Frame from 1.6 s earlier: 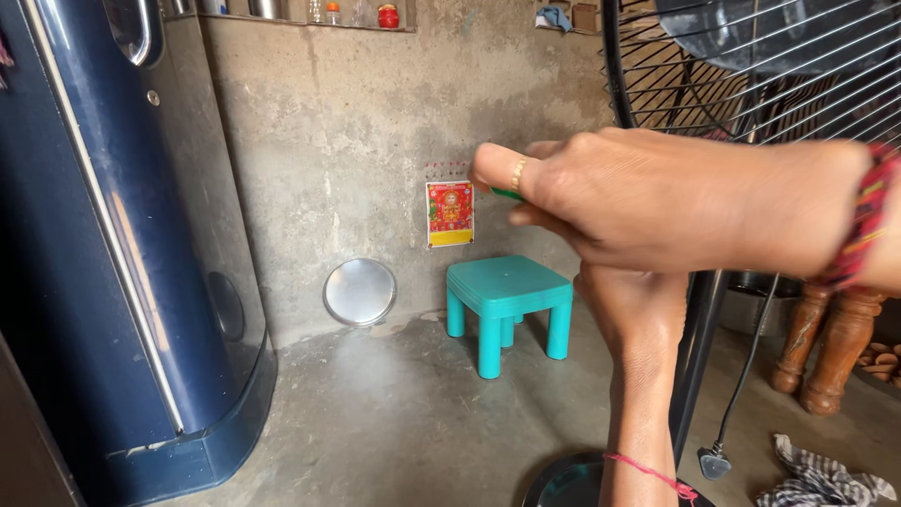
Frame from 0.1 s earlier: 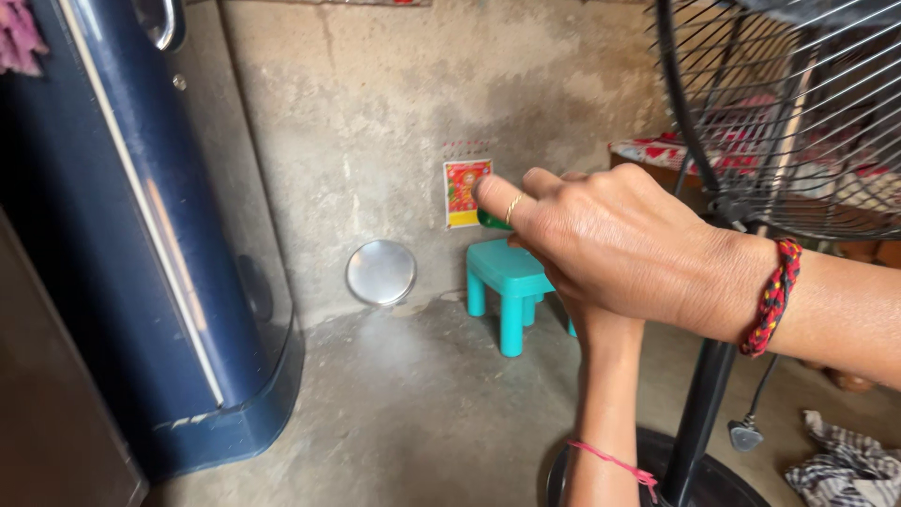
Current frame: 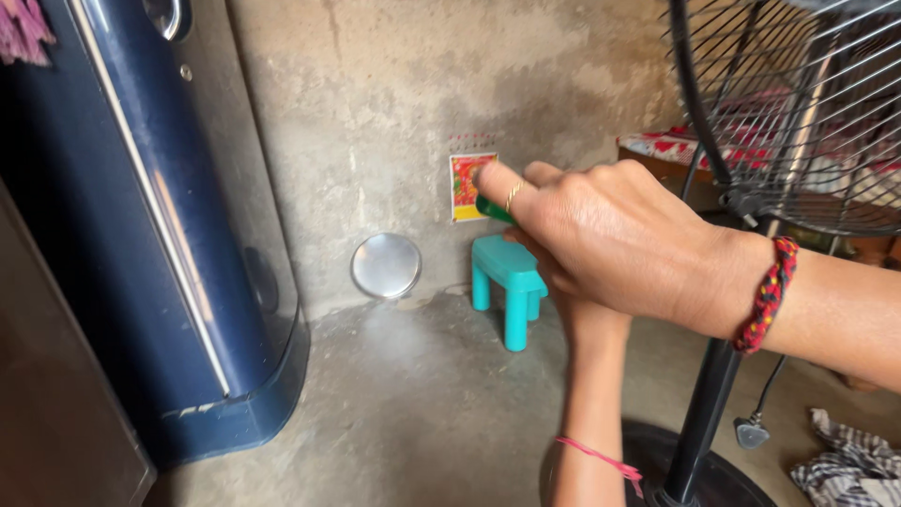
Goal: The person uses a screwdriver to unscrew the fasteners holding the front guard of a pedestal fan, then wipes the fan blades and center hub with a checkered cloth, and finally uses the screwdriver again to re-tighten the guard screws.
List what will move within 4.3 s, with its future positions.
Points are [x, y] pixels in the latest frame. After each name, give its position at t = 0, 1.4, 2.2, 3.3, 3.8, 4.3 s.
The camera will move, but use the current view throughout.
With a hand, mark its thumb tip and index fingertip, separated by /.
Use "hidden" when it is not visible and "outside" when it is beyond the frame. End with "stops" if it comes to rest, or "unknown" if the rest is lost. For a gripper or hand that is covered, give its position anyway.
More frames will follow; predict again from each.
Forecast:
green-handled screwdriver: [494, 208] outside outside stops
left hand: [595, 230]/[575, 218] [494, 506]/outside [568, 490]/[553, 491] outside outside [870, 480]/[839, 430]
right hand: [529, 243]/[506, 190] outside outside outside [883, 476]/[878, 482] [876, 460]/[874, 455]

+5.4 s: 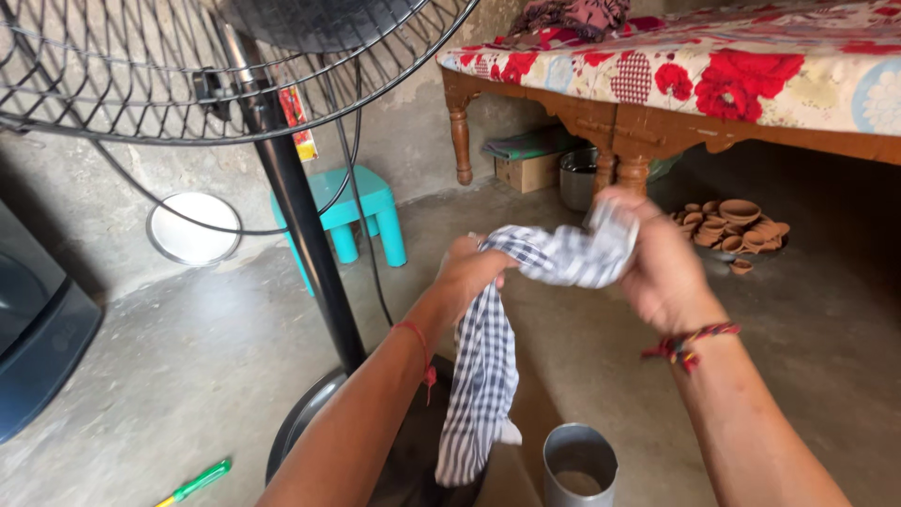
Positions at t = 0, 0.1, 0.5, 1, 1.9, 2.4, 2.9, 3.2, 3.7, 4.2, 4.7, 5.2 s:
checkered cloth: [500, 303] [496, 317] [505, 350] [533, 417] [555, 494] outside outside outside [548, 482] [572, 474] [567, 486] [564, 498]
left hand: [519, 253]/[514, 257] [520, 250]/[517, 252] [525, 274]/[501, 263] [585, 377]/[530, 306] [583, 435]/[582, 410] [562, 456]/[576, 439] [566, 457]/[576, 442] [565, 449]/[580, 438] [561, 407]/[568, 397] [578, 400]/[582, 390] [577, 412]/[582, 401] [570, 420]/[574, 410]
right hand: [616, 201]/[603, 192] [561, 263]/[551, 250] [567, 334]/[551, 332] [565, 382]/[558, 367] [601, 465]/[592, 444] [562, 476]/[558, 462] [566, 492]/[561, 474] [571, 496]/[565, 475] [571, 447]/[564, 442] [564, 420]/[555, 428] [557, 416]/[554, 422] [555, 424]/[555, 425]

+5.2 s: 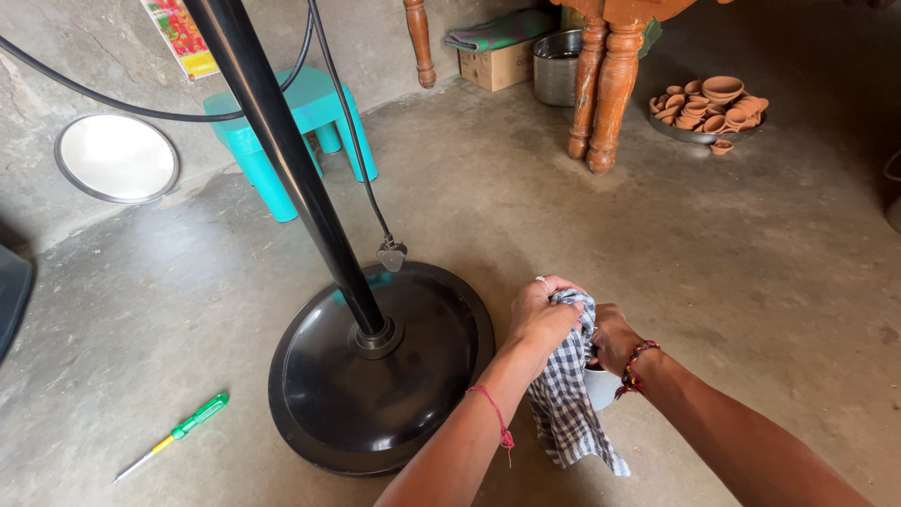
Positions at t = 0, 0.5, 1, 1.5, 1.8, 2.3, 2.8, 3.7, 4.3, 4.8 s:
checkered cloth: [567, 380] [567, 378] [558, 366] [561, 373] [553, 393] [554, 392] [553, 396] [562, 316] [532, 94] outside
left hand: [580, 306]/[583, 296] [580, 301]/[583, 292] [570, 298]/[571, 288] [591, 303]/[579, 295] [591, 312]/[575, 306] [592, 320]/[575, 313] [588, 320]/[569, 311] [576, 280]/[559, 273] [506, 69]/[491, 63] outside
right hand: [562, 313]/[562, 314] [556, 308]/[558, 311] [583, 305]/[576, 301] [570, 288]/[559, 290] [570, 290]/[571, 307] [582, 290]/[574, 311] [585, 288]/[579, 310] [576, 279]/[560, 272] [582, 53]/[579, 6] unknown

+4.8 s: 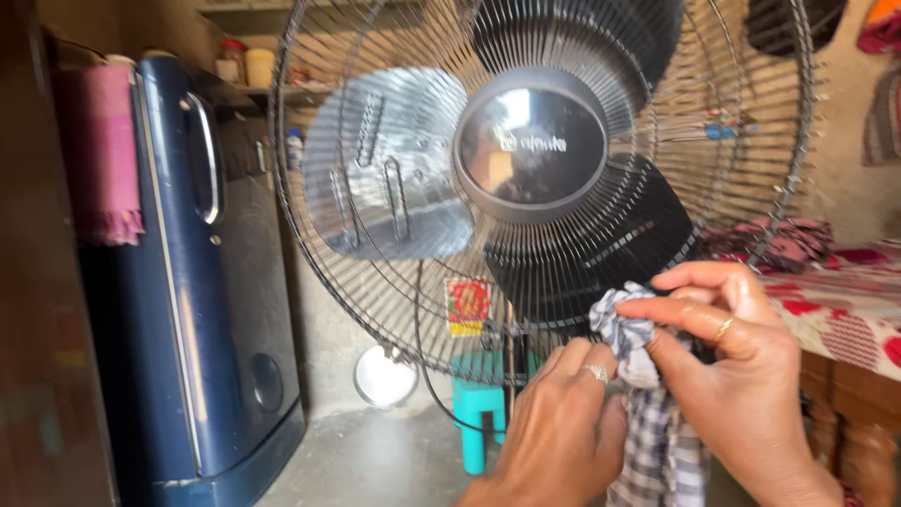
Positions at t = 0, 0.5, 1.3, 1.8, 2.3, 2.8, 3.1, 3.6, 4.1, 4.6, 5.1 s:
checkered cloth: [648, 401] [589, 311] [543, 384] [567, 378] [510, 358] [624, 340] [510, 353] [619, 321] [561, 334] [484, 326] [477, 304]
left hand: [612, 399]/[613, 365] [475, 216]/[479, 190] [500, 235]/[516, 210] [551, 165]/[542, 65] [536, 169]/[553, 106] [515, 169]/[541, 112] [511, 162]/[540, 113] [504, 165]/[535, 115] [491, 153]/[521, 124] [424, 124]/[452, 95] [421, 113]/[449, 83]
right hand: [646, 331]/[629, 298] [581, 244]/[558, 206] [552, 278]/[533, 253] [572, 264]/[555, 234] [515, 287]/[509, 256] [620, 208]/[624, 179] [495, 265]/[497, 244] [633, 190]/[619, 169] [550, 263]/[543, 239] [481, 256]/[467, 222] [449, 181]/[437, 161]

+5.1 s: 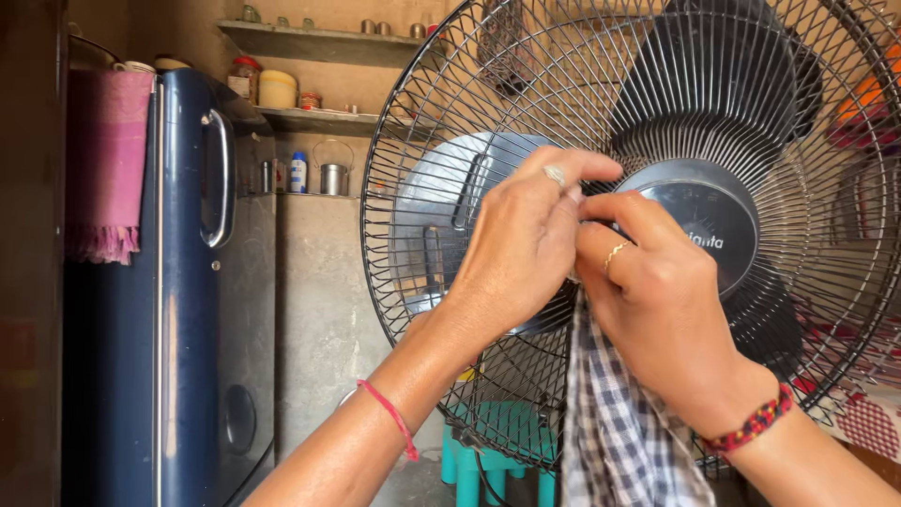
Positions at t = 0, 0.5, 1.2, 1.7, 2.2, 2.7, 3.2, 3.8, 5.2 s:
checkered cloth: [619, 408] [636, 439] [685, 416] [720, 378] [738, 430] [782, 436] [801, 417] [823, 433] [814, 430]
left hand: [569, 193]/[607, 168] [565, 185]/[594, 161] [582, 196]/[612, 179] [626, 184]/[660, 160] [693, 239]/[722, 194] [708, 242]/[724, 192] [714, 231]/[724, 198] stops
right hand: [581, 264]/[575, 244] [611, 356]/[597, 325] [684, 331]/[656, 278] [723, 218]/[711, 186] [733, 343]/[722, 315] [748, 327]/[730, 299] [778, 271]/[778, 238] [806, 293]/[800, 262] [785, 293]/[776, 263]

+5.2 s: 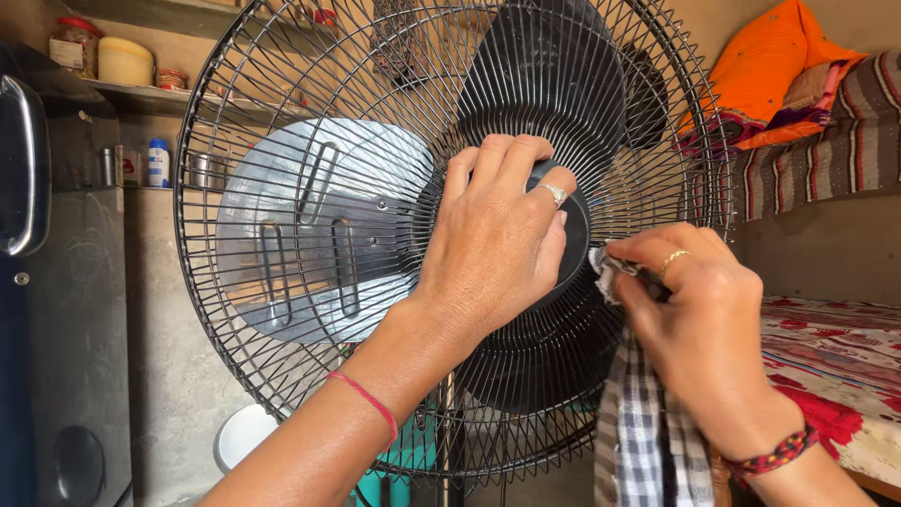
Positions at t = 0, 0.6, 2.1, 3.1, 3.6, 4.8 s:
checkered cloth: [642, 408] [590, 439] [644, 353] [537, 391] [525, 398] [533, 410]
left hand: [557, 221]/[563, 189] [552, 235]/[564, 191] [702, 399]/[628, 324] [566, 270]/[553, 216] [527, 267]/[556, 244] [515, 359]/[533, 331]
right hand: [619, 283]/[610, 255] [574, 329]/[574, 304] [645, 200]/[657, 166] [578, 306]/[578, 266] [617, 300]/[598, 274] [557, 383]/[548, 345]

